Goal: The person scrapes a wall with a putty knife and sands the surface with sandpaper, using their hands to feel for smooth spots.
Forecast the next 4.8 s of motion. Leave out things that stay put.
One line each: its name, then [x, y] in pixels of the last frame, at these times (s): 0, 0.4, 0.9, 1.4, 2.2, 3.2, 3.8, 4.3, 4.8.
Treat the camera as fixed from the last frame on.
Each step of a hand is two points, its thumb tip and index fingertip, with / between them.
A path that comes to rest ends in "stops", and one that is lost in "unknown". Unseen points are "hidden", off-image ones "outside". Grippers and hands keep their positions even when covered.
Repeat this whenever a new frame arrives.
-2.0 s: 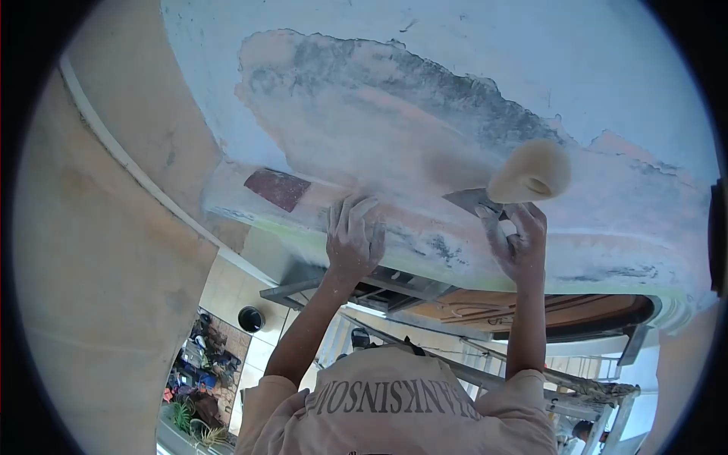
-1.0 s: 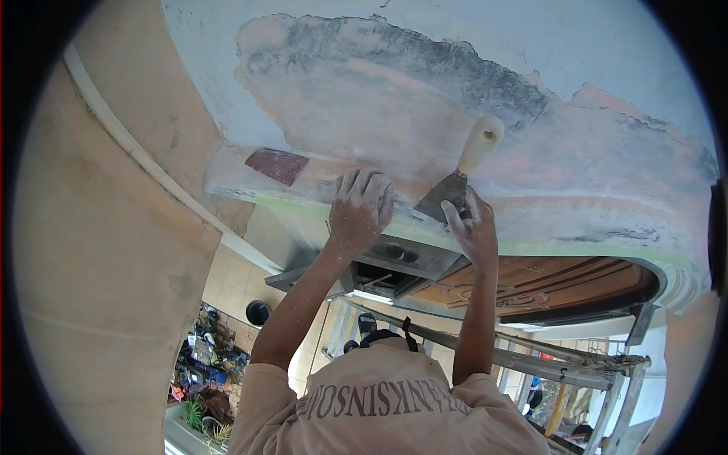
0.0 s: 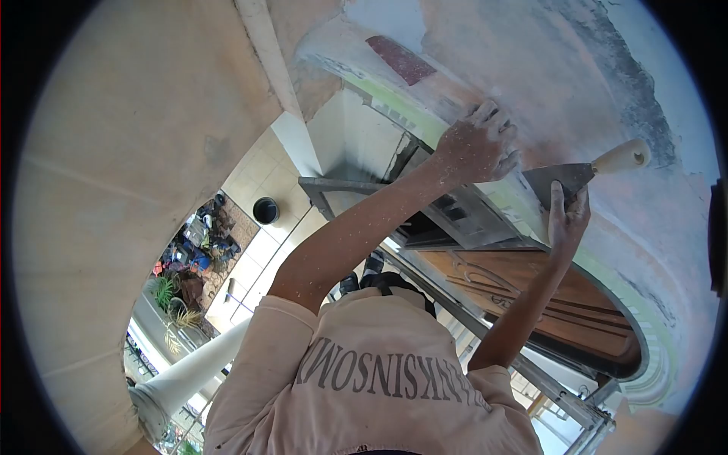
putty knife with cream handle: [587, 172] [587, 170] [585, 171] [583, 170] [582, 169] [578, 173] [582, 173] [580, 177] [602, 180]
left hand: [513, 155]/[507, 134] [516, 158]/[505, 136] [513, 158]/[505, 136] [514, 154]/[509, 134] [522, 161]/[539, 124] [430, 109]/[446, 61] [352, 55]/[349, 11] [417, 127]/[458, 78] [454, 76]/[461, 25]
right hand: [558, 182]/[565, 171] [557, 183]/[564, 171] [557, 184]/[564, 172] [559, 185]/[566, 171] [557, 188]/[564, 176] [557, 190]/[565, 179] [557, 188]/[562, 182] [557, 188]/[563, 183] [570, 184]/[580, 175]

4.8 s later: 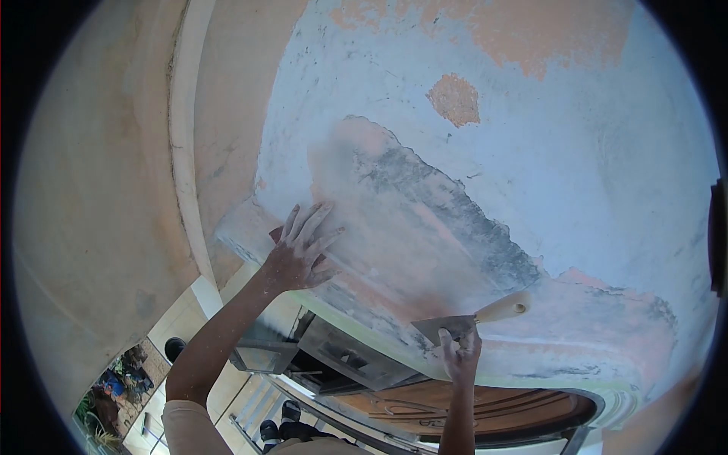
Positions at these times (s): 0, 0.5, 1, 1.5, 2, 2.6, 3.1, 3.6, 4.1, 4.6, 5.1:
putty knife with cream handle: [471, 320] [551, 165] [575, 68] [538, 60] [549, 55] [516, 80] [568, 73] [561, 82] [543, 97] [540, 98] [573, 86]
left hand: [337, 270]/[342, 228] [426, 132]/[397, 87] [426, 130]/[406, 84] [421, 139]/[402, 95] unknown
right hand: [442, 332]/[451, 323] [506, 188]/[533, 161] [528, 91]/[555, 64] [501, 88]/[527, 53] [505, 88]/[529, 57] [489, 105]/[514, 77] [518, 97]/[554, 73] [510, 105]/[545, 77] [505, 118]/[533, 89] [499, 125]/[529, 89] [518, 106]/[557, 83]

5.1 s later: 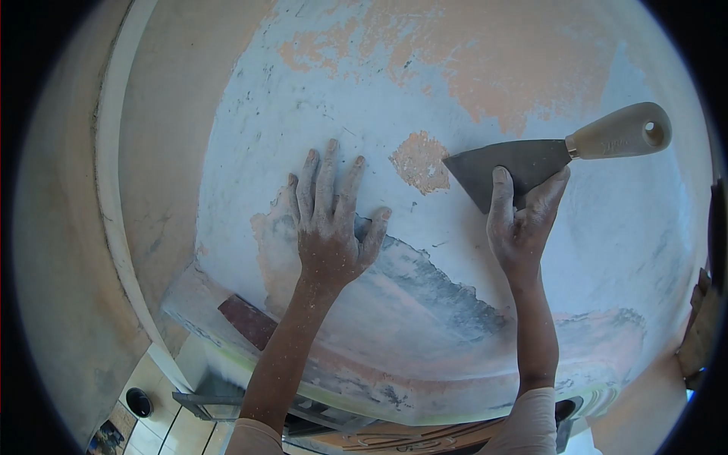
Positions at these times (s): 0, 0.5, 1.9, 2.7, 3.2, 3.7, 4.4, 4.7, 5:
putty knife with cream handle: [561, 150] [547, 164] [532, 182] [544, 179] [533, 186] [569, 172] [551, 189] [531, 198] [575, 175]
left hand: [382, 208]/[361, 161] [293, 183]/[283, 160] [297, 185]/[288, 165] [297, 185]/[289, 165] [296, 183]/[288, 166] [296, 184]/[289, 164] [291, 183]/[286, 162] [332, 193]/[322, 169] [424, 251]/[417, 211]
right hand: [497, 172]/[542, 144] [486, 185]/[524, 156] [487, 200]/[524, 167] [492, 194]/[544, 163] [489, 201]/[539, 176] [499, 193]/[547, 167] [497, 199]/[538, 170] [491, 203]/[532, 179] [507, 190]/[551, 169]

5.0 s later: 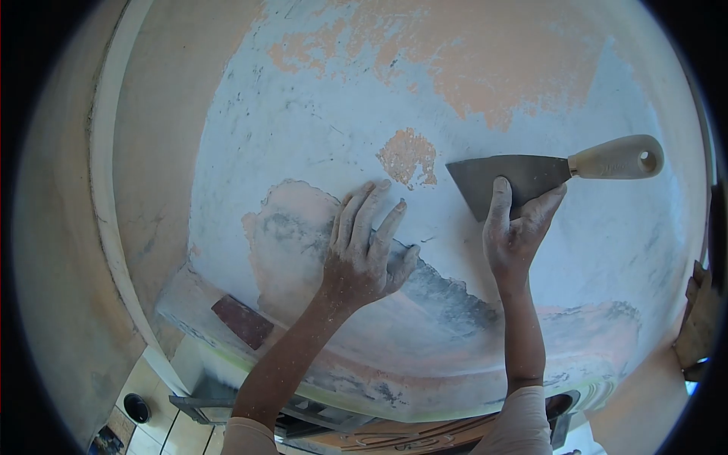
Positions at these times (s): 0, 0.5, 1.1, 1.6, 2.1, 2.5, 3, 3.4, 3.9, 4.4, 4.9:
putty knife with cream handle: [561, 168] [524, 181] [447, 198] [377, 292] [263, 296] [266, 301] [274, 246] [271, 178] [267, 156] [262, 131] [250, 134]
left hand: [413, 246]/[405, 206] [413, 248]/[390, 197] [410, 267]/[375, 207] [398, 324]/[387, 295] [312, 312]/[302, 300] [299, 310]/[287, 298] [320, 243]/[307, 228] [332, 184]/[322, 164] [327, 162]/[310, 143] [325, 146]/[255, 115] [321, 144]/[261, 120]
right hand: [494, 184]/[538, 163] [478, 197]/[515, 174] [428, 247]/[450, 207] [409, 329]/[418, 300] [445, 393]/[452, 383] [471, 406]/[471, 402] [478, 401]/[475, 399] [485, 389]/[486, 384] [438, 304]/[447, 300] [412, 293]/[415, 287] [414, 300]/[416, 297]

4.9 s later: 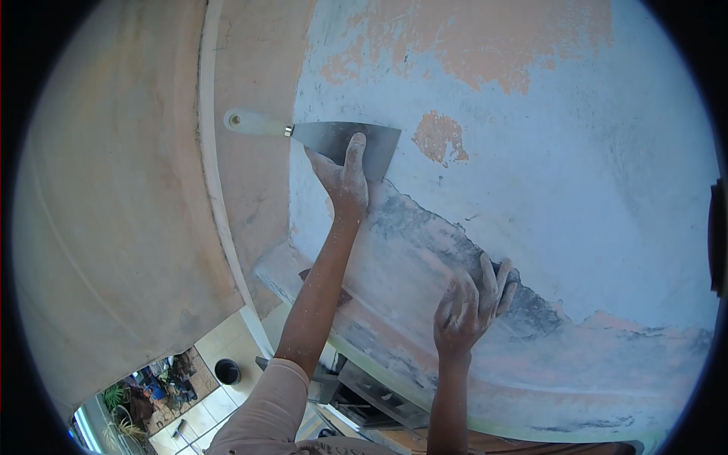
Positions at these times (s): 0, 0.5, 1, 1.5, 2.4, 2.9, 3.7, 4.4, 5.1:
putty knife with cream handle: [307, 134] [312, 146] [308, 143] [304, 145] [309, 143] [314, 152] [308, 140] [310, 145] [312, 148]
left hand: [359, 135]/[318, 124] [362, 145]/[321, 134] [371, 145]/[324, 131] [357, 142]/[307, 132] [364, 144]/[311, 129] [373, 146]/[321, 132] [356, 143]/[302, 128] [367, 143]/[318, 129] [372, 147]/[337, 134]
right hand: [459, 281]/[460, 277] [459, 290]/[454, 289] [448, 263]/[446, 251] [447, 246]/[442, 240] [450, 255]/[439, 246] [454, 254]/[440, 250] [446, 249]/[439, 240] stops

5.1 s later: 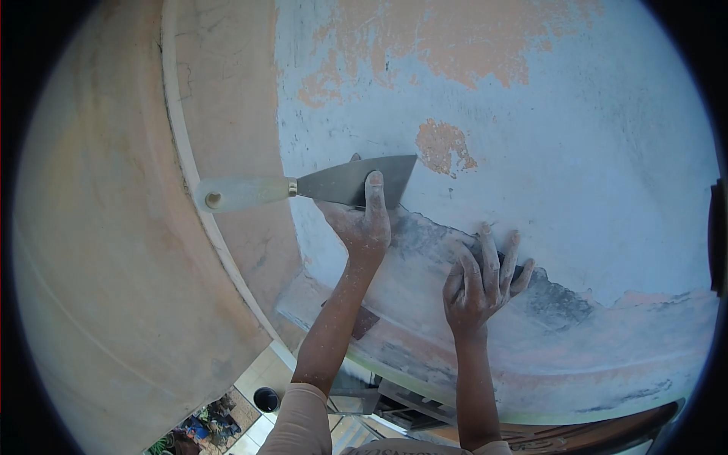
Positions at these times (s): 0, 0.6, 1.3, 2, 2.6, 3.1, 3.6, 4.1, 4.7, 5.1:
putty knife with cream handle: [307, 185] [306, 186] [305, 187] [306, 190] [306, 190] [312, 196] [304, 194] [307, 192] [315, 194] [320, 204]
left hand: [371, 173]/[329, 163] [373, 178]/[315, 169] [374, 176]/[327, 169] [368, 177]/[308, 172] [370, 179]/[315, 175] [375, 182]/[330, 175] [369, 184]/[327, 176] [376, 182]/[329, 172] [375, 183]/[326, 174] [382, 183]/[337, 171]

